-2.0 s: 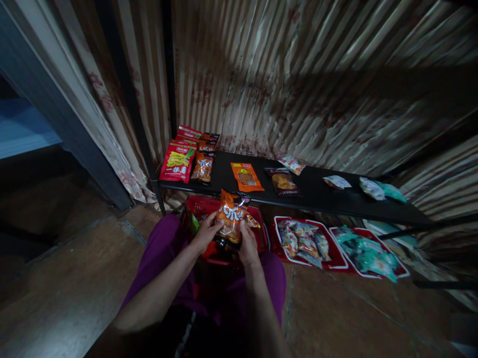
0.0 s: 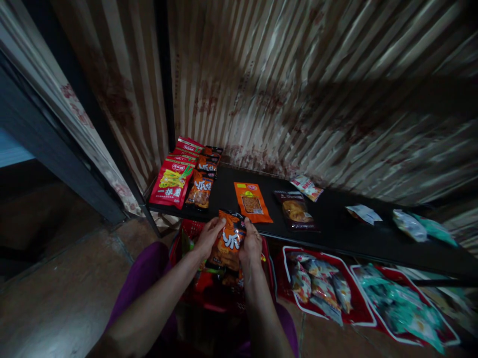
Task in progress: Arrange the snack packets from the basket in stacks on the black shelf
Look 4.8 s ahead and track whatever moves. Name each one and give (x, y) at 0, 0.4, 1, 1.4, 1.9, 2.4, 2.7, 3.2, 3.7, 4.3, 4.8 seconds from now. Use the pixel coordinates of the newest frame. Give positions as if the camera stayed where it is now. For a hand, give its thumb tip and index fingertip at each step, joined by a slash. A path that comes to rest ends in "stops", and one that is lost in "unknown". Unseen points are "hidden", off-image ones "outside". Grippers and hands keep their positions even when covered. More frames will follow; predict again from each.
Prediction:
orange and black snack packet: (229, 241) (229, 231) (231, 206) (234, 186) (236, 170) (233, 166) stops
flat bright orange snack packet: (252, 202) (252, 202) (252, 202) (252, 202) (252, 202) (252, 202) (252, 202) (252, 202) (252, 202) (252, 202) (270, 207)
left hand: (226, 220)/(227, 224) (229, 228)/(226, 219) (230, 202)/(226, 198) (233, 186)/(227, 180) (232, 181)/(225, 173) (229, 180)/(224, 172) (228, 181)/(223, 173) (227, 184)/(225, 174) (226, 184)/(224, 175) (227, 186)/(230, 176) (228, 186)/(230, 179)

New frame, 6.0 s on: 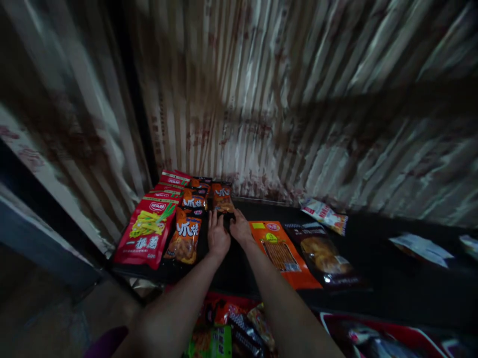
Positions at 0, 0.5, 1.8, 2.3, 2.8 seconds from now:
left hand: (222, 227)/(224, 214) (222, 224)/(219, 214) (194, 205)/(189, 195) (195, 204)/(190, 193) (182, 235)/(177, 220)
right hand: (232, 221)/(228, 208) (229, 215)/(229, 207) (203, 192)/(207, 190) (204, 192)/(207, 191) (207, 213)/(207, 206)

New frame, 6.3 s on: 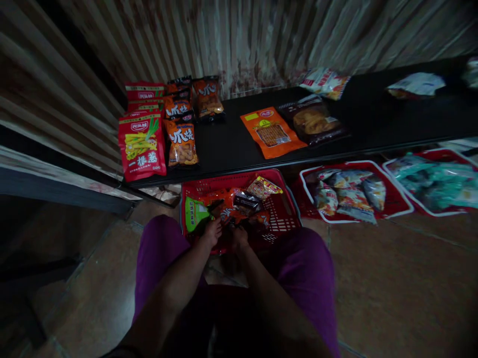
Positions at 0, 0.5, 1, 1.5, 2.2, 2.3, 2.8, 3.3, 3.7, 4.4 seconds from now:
orange and black snack packet: hidden (221, 227) (231, 236) (226, 254) (222, 266) (221, 268) (225, 280) (227, 269) (229, 269) (202, 236)
left hand: (221, 218)/(222, 220) (196, 223)/(200, 220) (215, 250)/(215, 242) (213, 239)/(214, 231) (202, 222)/(200, 228) (203, 223)/(201, 230) (207, 232)/(205, 237) (221, 255)/(222, 243) (223, 282)/(228, 258) (198, 227)/(198, 222)

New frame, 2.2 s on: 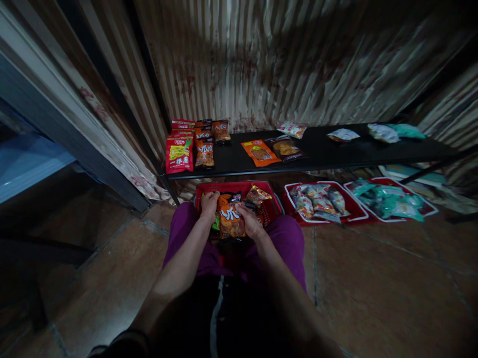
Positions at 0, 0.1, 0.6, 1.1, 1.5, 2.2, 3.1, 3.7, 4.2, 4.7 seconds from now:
orange and black snack packet: (231, 217) (230, 216) (233, 221) (234, 218) (235, 219) (220, 198) (226, 194) (232, 191) (222, 208) (222, 208)
left hand: (220, 191)/(218, 196) (221, 191)/(219, 196) (224, 192)/(222, 197) (232, 202)/(232, 202) (233, 214)/(235, 210) (218, 193)/(217, 194) (221, 195)/(220, 196) (227, 212)/(223, 203) (216, 185)/(215, 178) (210, 183)/(213, 183)
right hand: (235, 204)/(234, 206) (237, 202)/(235, 204) (242, 193)/(241, 198) (246, 192)/(246, 195) (247, 193)/(247, 197) (230, 213)/(231, 205) (233, 215)/(235, 202) (237, 213)/(240, 202) (234, 222)/(232, 206) (236, 223)/(233, 206)

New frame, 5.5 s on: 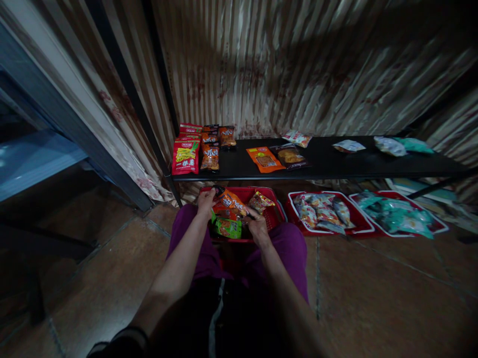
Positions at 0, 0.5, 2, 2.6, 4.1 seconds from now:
orange and black snack packet: (232, 205) (230, 205) (233, 217) (230, 215) (231, 213)
left hand: (214, 188)/(213, 192) (214, 189)/(217, 192) (218, 200)/(216, 202) (212, 194)/(213, 197) (229, 211)/(225, 213)
right hand: (243, 215)/(242, 208) (244, 219)/(239, 209) (249, 221)/(254, 223) (246, 217)/(251, 218) (248, 220)/(255, 212)

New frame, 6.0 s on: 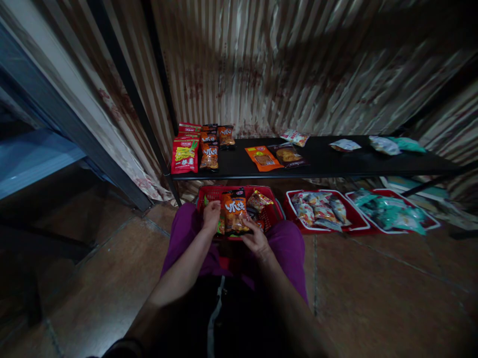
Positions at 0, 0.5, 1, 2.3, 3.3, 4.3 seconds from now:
orange and black snack packet: (236, 213) (230, 215) (239, 211) (236, 210) (240, 165) (232, 141)
left hand: (221, 204)/(221, 203) (217, 193)/(215, 197) (229, 202)/(227, 204) (233, 222)/(230, 217) (235, 176)/(229, 168) (231, 155)/(226, 146)

